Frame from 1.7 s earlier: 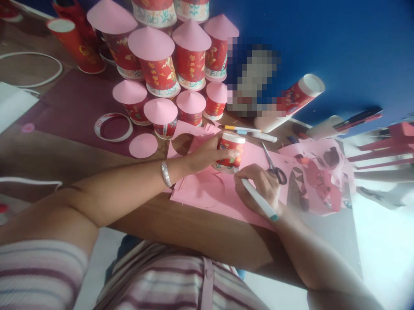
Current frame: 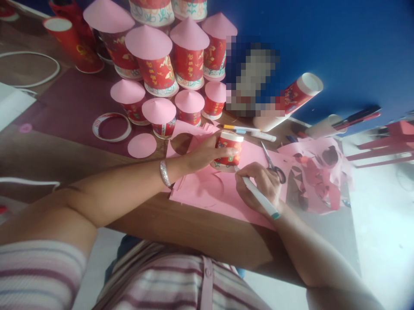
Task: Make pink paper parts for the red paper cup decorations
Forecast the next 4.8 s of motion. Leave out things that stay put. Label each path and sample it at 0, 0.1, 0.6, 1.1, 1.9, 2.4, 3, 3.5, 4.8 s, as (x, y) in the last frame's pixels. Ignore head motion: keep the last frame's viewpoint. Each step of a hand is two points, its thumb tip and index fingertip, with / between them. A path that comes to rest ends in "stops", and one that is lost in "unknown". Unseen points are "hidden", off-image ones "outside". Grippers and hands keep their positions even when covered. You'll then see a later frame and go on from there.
white marker with green end: (261, 197) (261, 197) (258, 199) (256, 199) (261, 193) (261, 194) (262, 195) (260, 199) (258, 208)
right hand: (242, 172)/(238, 180) (242, 172)/(238, 181) (240, 174)/(236, 183) (238, 174)/(234, 182) (235, 176)/(234, 181) (237, 175)/(234, 181) (238, 176)/(236, 181) (235, 177)/(232, 183) (234, 183)/(232, 192)

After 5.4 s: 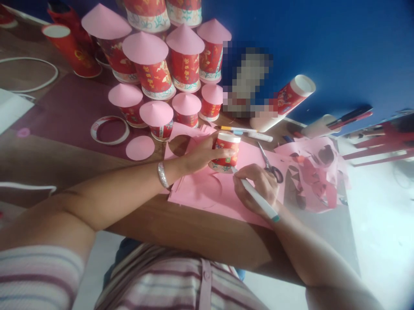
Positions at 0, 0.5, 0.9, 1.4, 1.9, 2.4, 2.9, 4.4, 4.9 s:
white marker with green end: (259, 199) (257, 198) (256, 196) (259, 193) (259, 195) (257, 196) (258, 207) (255, 208) (259, 201)
right hand: (237, 174)/(234, 181) (236, 173)/(232, 178) (236, 170)/(233, 178) (237, 169)/(235, 175) (237, 170)/(234, 177) (237, 171)/(233, 178) (233, 182)/(231, 190) (229, 185)/(228, 191) (235, 176)/(233, 183)

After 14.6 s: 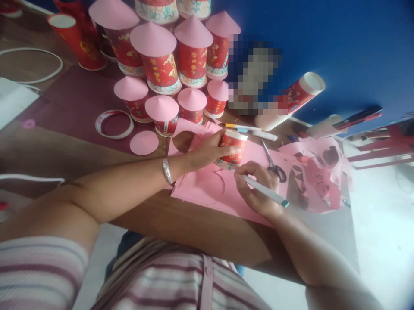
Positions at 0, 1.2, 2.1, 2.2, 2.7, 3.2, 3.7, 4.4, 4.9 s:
right hand: (237, 172)/(236, 177) (238, 174)/(237, 180) (235, 171)/(233, 177) (235, 172)/(234, 178) (243, 169)/(242, 175) (241, 168)/(241, 174) (241, 168)/(240, 173) (241, 166)/(240, 170) (243, 165)/(242, 171)

